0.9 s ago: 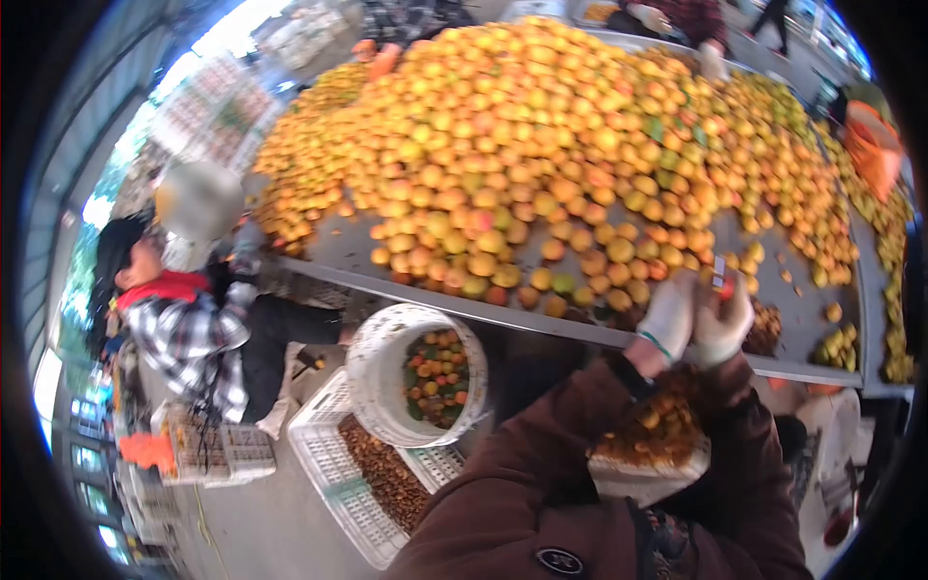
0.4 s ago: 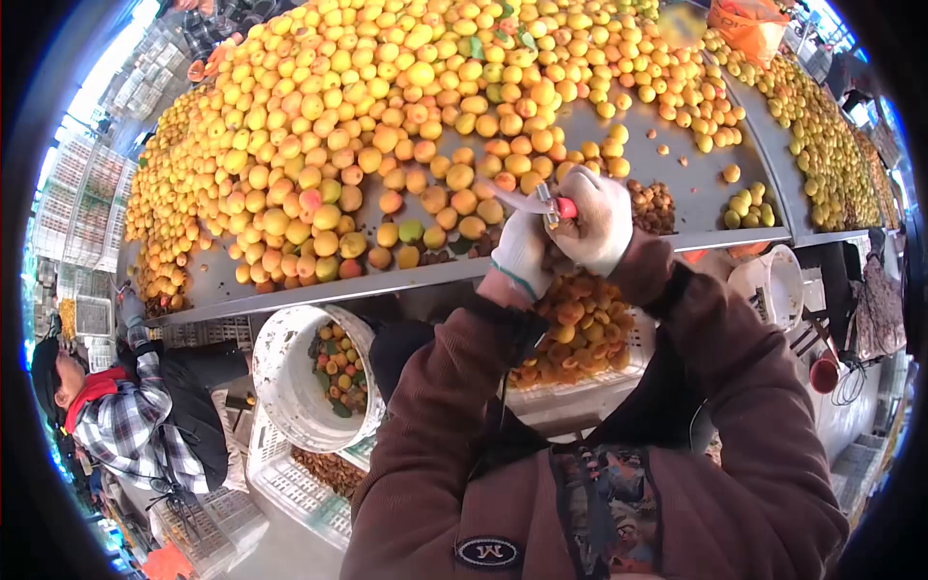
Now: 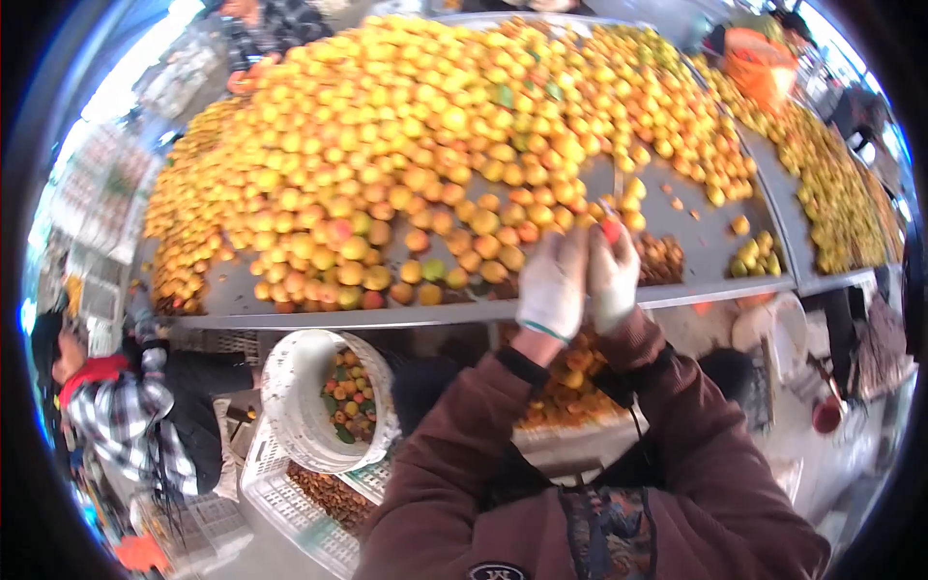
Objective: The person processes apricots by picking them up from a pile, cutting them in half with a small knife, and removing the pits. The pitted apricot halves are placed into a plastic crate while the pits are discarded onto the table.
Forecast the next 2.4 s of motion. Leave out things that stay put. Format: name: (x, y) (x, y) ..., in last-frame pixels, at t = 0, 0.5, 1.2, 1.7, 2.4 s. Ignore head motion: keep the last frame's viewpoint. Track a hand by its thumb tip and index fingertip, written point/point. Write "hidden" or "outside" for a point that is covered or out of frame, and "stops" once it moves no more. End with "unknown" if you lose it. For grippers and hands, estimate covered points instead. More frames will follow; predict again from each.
small red-handled knife: (609, 225) (592, 222) (545, 273) (591, 201) (539, 267)
left hand: (578, 237)/(578, 250) (551, 228)/(573, 239) (539, 240)/(557, 260) (545, 228)/(551, 228) (546, 251)/(563, 248)
right hand: (598, 226)/(593, 229) (577, 231)/(576, 229) (545, 265)/(547, 253) (571, 210)/(567, 209) (516, 266)/(533, 248)

